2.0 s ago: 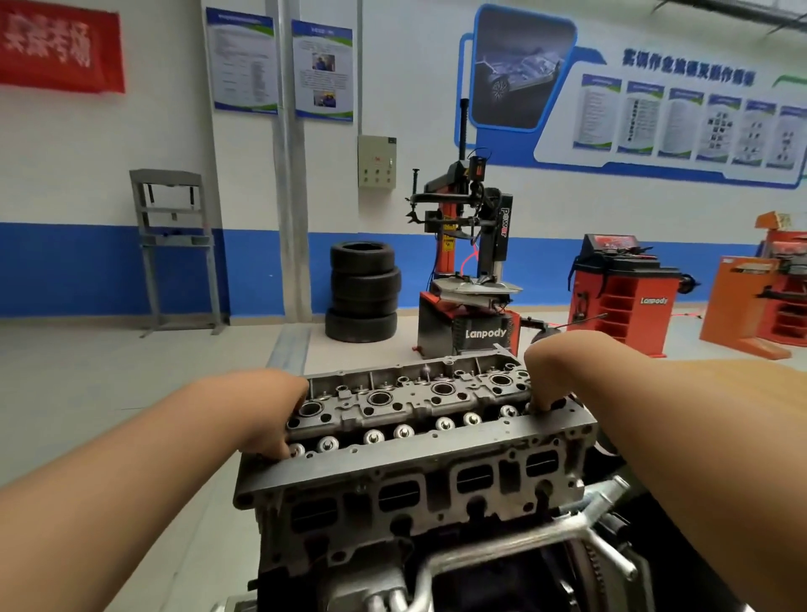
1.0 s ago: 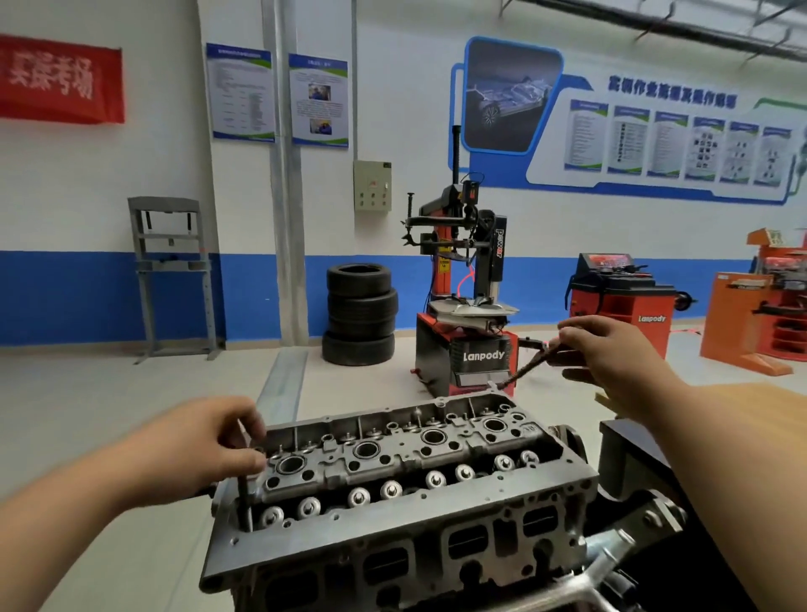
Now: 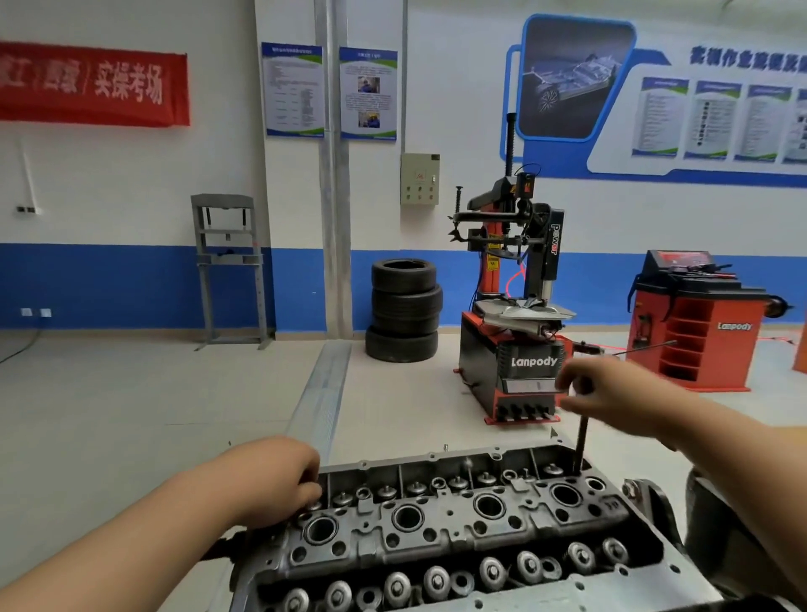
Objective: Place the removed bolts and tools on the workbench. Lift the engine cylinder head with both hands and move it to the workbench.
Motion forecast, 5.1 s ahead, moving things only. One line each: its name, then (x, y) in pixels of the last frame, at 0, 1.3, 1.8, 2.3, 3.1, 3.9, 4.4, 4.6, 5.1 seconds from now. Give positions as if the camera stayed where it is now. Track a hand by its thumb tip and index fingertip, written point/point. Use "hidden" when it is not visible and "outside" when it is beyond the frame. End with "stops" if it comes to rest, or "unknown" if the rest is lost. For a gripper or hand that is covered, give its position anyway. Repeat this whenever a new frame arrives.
bunch of long dark head bolts: (581, 435) (508, 482) (455, 520) (446, 535) (529, 426) (520, 437) (515, 435) (519, 433) (784, 522)
bunch of long dark head bolts: hidden hidden hidden hidden hidden hidden (393, 535) (384, 496) (670, 531)
left hand: (322, 479)/(314, 478) (382, 490)/(374, 492) (388, 482)/(363, 488) (400, 450)/(351, 470) (454, 458)/(437, 458) (437, 457)/(421, 456) (459, 467)/(428, 458) (459, 424)/(436, 445) (687, 392)/(688, 426)
right hand: (556, 396)/(554, 389) (501, 425)/(490, 417) (454, 466)/(463, 474) (438, 480)/(455, 486) (527, 414)/(532, 410) (522, 420)/(519, 413) (521, 420)/(514, 411) (523, 418)/(518, 411) (765, 454)/(752, 444)

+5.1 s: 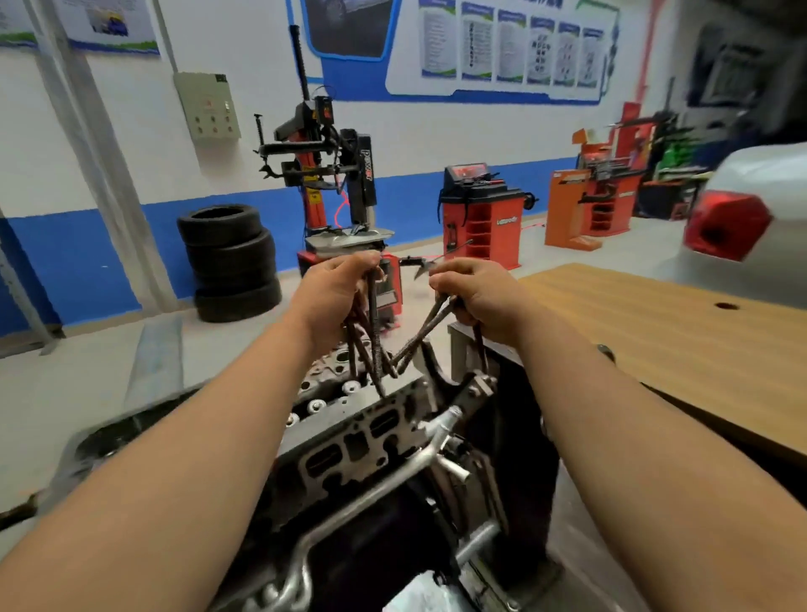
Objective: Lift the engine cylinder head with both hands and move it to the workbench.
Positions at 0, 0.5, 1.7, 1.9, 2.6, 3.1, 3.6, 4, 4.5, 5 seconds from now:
bunch of long dark head bolts: (441, 318) (768, 395) outside outside outside outside outside outside outside outside
bunch of long dark head bolts: (366, 338) (736, 388) outside outside outside outside outside outside outside hidden
left hand: (379, 256)/(383, 277) (745, 338)/(747, 345) (746, 434)/(734, 430) (685, 419)/(679, 416) (460, 368)/(443, 349) outside/(785, 422) (803, 445)/(777, 418) outside/(780, 419) (702, 416)/(686, 390) (181, 380)/(180, 355)
right hand: (430, 283)/(426, 280) (747, 334)/(760, 346) outside/(802, 377) (703, 405)/(704, 375) (671, 371)/(658, 349) outside outside outside (730, 397)/(714, 381) (365, 324)/(384, 328)

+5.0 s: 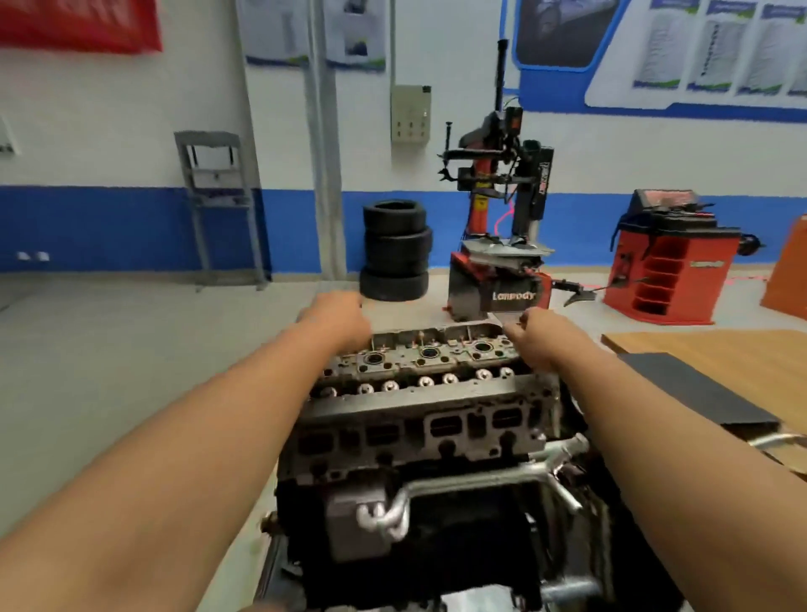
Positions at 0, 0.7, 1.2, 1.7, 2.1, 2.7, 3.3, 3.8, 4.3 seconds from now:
grey metal engine cylinder head: (419, 394) (419, 394) (419, 394) (417, 408) (411, 416) (472, 364) (803, 391) outside outside
left hand: (355, 321)/(357, 303) (283, 405)/(265, 395) (285, 408)/(268, 397) (285, 406)/(269, 397) (284, 402)/(277, 400) (372, 339)/(366, 314) (707, 302)/(686, 289) outside/(789, 348) (773, 382)/(770, 370)
right hand: (505, 321)/(522, 331) (521, 357)/(524, 358) (478, 315)/(487, 321) (464, 314)/(484, 337) (468, 322)/(485, 351) (637, 291)/(647, 320) outside outside outside

